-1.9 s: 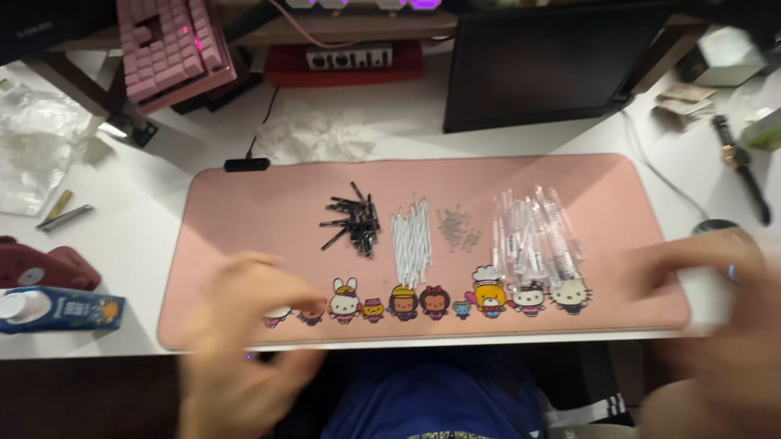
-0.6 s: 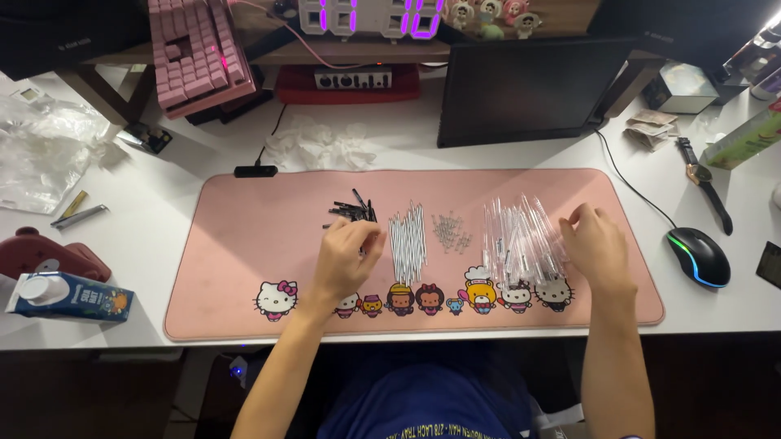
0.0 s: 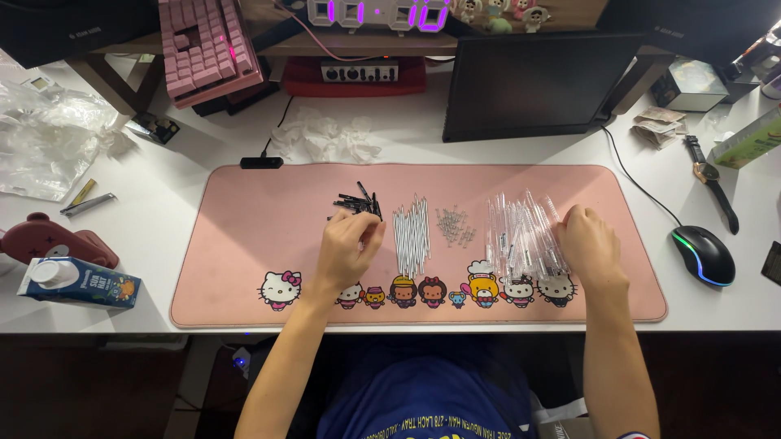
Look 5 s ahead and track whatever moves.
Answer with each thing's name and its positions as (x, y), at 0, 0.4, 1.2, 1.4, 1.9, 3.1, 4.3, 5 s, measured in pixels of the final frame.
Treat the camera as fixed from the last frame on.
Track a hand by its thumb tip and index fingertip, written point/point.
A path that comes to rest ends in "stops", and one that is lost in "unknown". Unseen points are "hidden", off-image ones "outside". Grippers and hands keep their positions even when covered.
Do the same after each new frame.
clear plastic pen barrel: hidden (565, 218) (442, 163) (424, 183) (379, 180) (391, 172) (386, 172) (374, 157)
crumpled white tissue: hidden hidden hidden hidden hidden (402, 182) (401, 201) (426, 164)
left hand: (385, 222)/(379, 232) (380, 221)/(377, 230) (425, 200)/(427, 192) (403, 199)/(408, 194) (359, 174)/(359, 170) (399, 166)/(396, 164) (393, 172)/(396, 167) (373, 168)/(375, 148)
right hand: (563, 228)/(571, 231) (570, 225)/(582, 229) (425, 183)/(429, 174) (433, 175)/(431, 169) (416, 187)/(414, 179) (401, 190)/(399, 176) (406, 196)/(398, 200) (436, 166)/(425, 167)

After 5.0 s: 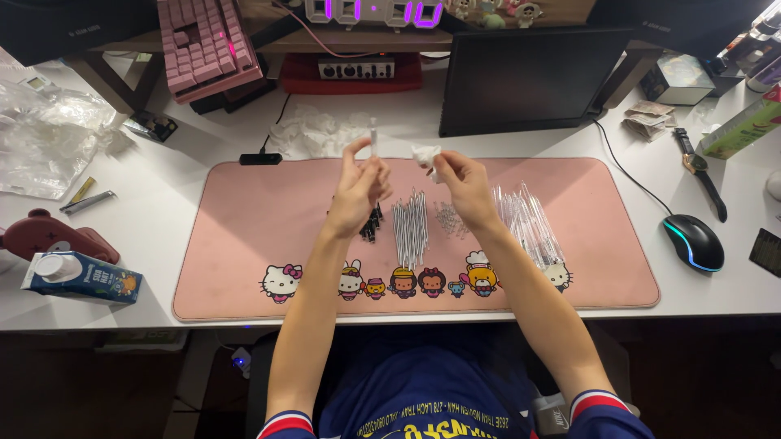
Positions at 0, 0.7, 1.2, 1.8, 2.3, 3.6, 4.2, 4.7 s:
clear plastic pen barrel: (373, 149) (417, 172) (427, 164) (432, 174) (439, 175) (431, 173) stops
crumpled white tissue: (425, 155) (418, 168) (419, 165) (437, 156) (450, 153) (436, 156) (435, 163) (446, 151)
left hand: (373, 159)/(375, 140) (413, 183)/(409, 177) (416, 183)/(424, 203) (422, 188)/(426, 211) (425, 194)/(428, 214) (417, 185)/(428, 204) (416, 187)/(437, 202) (419, 185)/(424, 188)
right hand: (434, 157)/(423, 158) (421, 167)/(411, 170) (427, 164)/(418, 173) (443, 155)/(430, 160) (461, 149)/(448, 150) (444, 157)/(432, 158) (450, 157)/(442, 154) (464, 149)/(457, 145)

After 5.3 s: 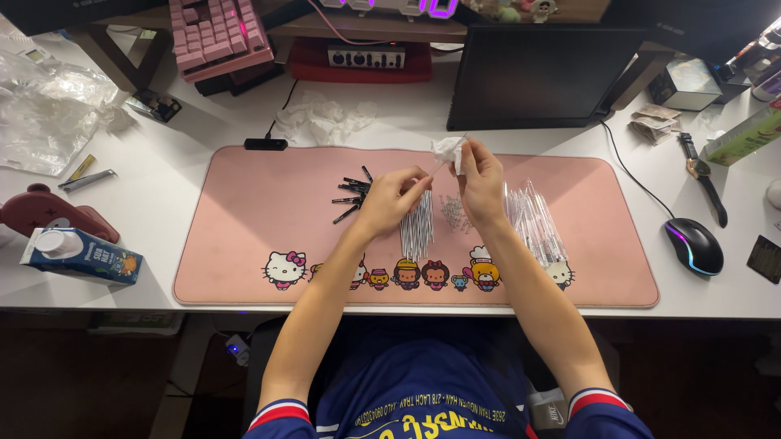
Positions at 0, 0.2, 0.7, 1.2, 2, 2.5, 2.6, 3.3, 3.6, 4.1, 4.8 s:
clear plastic pen barrel: (441, 167) (437, 170) (423, 139) (382, 121) (380, 143) (380, 146) (381, 146) (379, 154) (421, 158) (435, 161) (430, 161)
left hand: (427, 179)/(432, 188) (427, 181)/(432, 190) (406, 161)/(420, 171) (373, 140)/(382, 136) (384, 143)/(386, 140) (385, 143)/(387, 140) (384, 144)/(387, 141) (388, 151)/(383, 149) (407, 167)/(396, 164) (412, 172)/(404, 169) (411, 169)/(407, 169)
right hand: (465, 143)/(452, 141) (461, 146)/(448, 146) (447, 145)/(444, 144) (391, 131)/(394, 108) (458, 188)/(465, 190) (452, 190)/(464, 191) (455, 187)/(464, 189) (466, 135)/(457, 140) (483, 129)/(472, 134) (486, 132)/(475, 135) (485, 139)/(475, 140)

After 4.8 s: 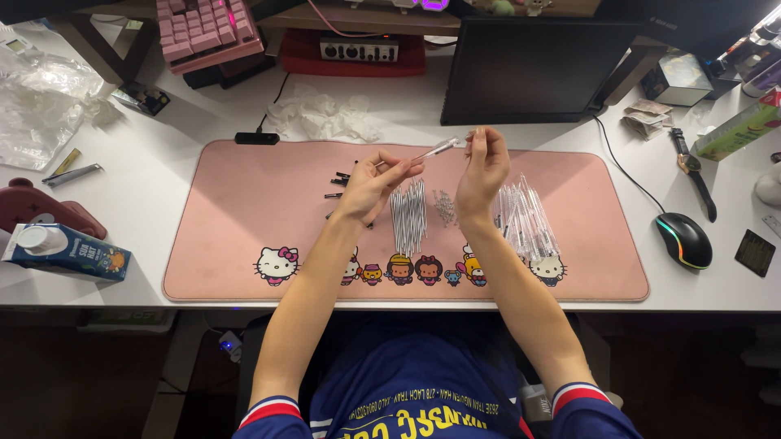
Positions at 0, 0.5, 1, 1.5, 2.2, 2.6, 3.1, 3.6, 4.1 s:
clear plastic pen barrel: (425, 155) (424, 156) (424, 160) (426, 168) (372, 142) (369, 138) (373, 141) (369, 142) (322, 197)
thin white ink refill: hidden hidden hidden hidden hidden hidden hidden (421, 200) (430, 183)
left hand: (406, 163)/(402, 164) (407, 164)/(402, 163) (417, 170)/(414, 159) (426, 192)/(424, 171) (378, 144)/(379, 137) (374, 141)/(374, 137) (378, 144)/(379, 139) (374, 143)/(375, 138) (323, 198)/(320, 195)
right hand: (480, 132)/(470, 134) (467, 136)/(458, 137) (455, 141)/(441, 139) (434, 143)/(426, 136) (437, 149)/(436, 150) (431, 208)/(438, 211) (429, 209)/(436, 207) (419, 209)/(433, 208) (428, 191)/(434, 193)

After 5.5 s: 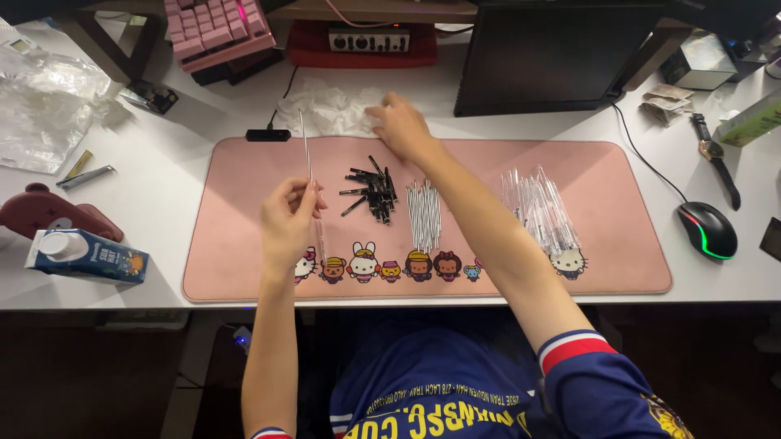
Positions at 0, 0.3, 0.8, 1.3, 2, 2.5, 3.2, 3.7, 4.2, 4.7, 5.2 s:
crumpled white tissue: (370, 118) (369, 118) (399, 146) (431, 137) (452, 130) (467, 123) (425, 152) (415, 169) (411, 169) (416, 139) hidden
thin white ink refill: (306, 149) (326, 152) (393, 180) (444, 121) (442, 146) (444, 150) (429, 139) (407, 157) (397, 146) (355, 145) (366, 134)
left hand: (314, 183)/(322, 189) (329, 188)/(336, 191) (393, 186)/(400, 195) (424, 156)/(430, 166) (426, 171)/(429, 183) (423, 172)/(427, 183) (429, 172)/(432, 179) (413, 155)/(420, 155) (406, 150)/(412, 149) (345, 128)/(353, 113) (379, 135)/(375, 129)
right hand: (375, 130)/(369, 115) (376, 121)/(372, 115) (401, 160)/(397, 142) (433, 141)/(428, 137) (453, 126)/(448, 133) (473, 118)/(467, 123) (425, 148)/(421, 151) (416, 174)/(419, 186) (412, 176)/(413, 186) (411, 149)/(417, 138) (393, 141)/(393, 129)

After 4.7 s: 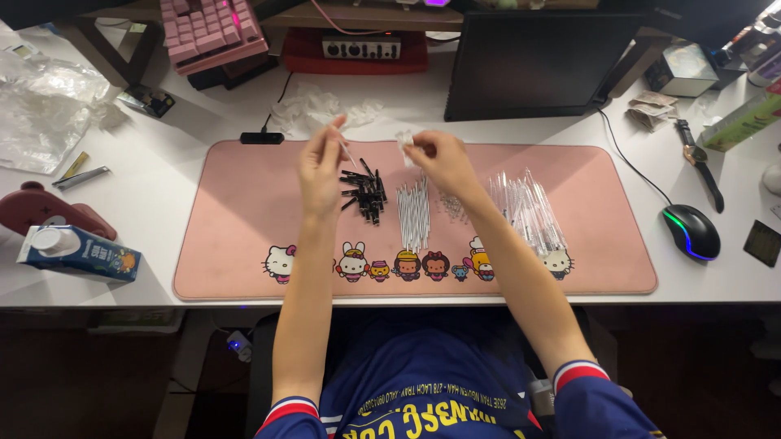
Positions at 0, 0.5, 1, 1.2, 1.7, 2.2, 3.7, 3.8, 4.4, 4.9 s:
clear plastic pen barrel: (312, 222) (312, 222) (312, 222) (312, 222) (312, 222) (306, 205) (408, 206) (408, 205) (404, 190) (402, 191)
thin white ink refill: (345, 149) (357, 138) (398, 144) (442, 130) (459, 138) (459, 138) (458, 144) (445, 152) (404, 186) (401, 188)
left hand: (336, 131)/(344, 117) (369, 139)/(366, 134) (398, 150)/(396, 139) (389, 164)/(382, 141) (299, 192)/(289, 206) (313, 189)/(301, 198) (422, 191)/(428, 185) (421, 188)/(427, 183) (410, 169)/(414, 163) (406, 168)/(410, 166)
right hand: (402, 153)/(408, 143) (382, 144)/(383, 133) (413, 137)/(409, 131) (461, 118)/(457, 114) (475, 122)/(482, 110) (477, 121)/(477, 119) (477, 124)/(489, 110) (461, 131)/(471, 115) (422, 153)/(414, 144) (422, 155)/(409, 144)

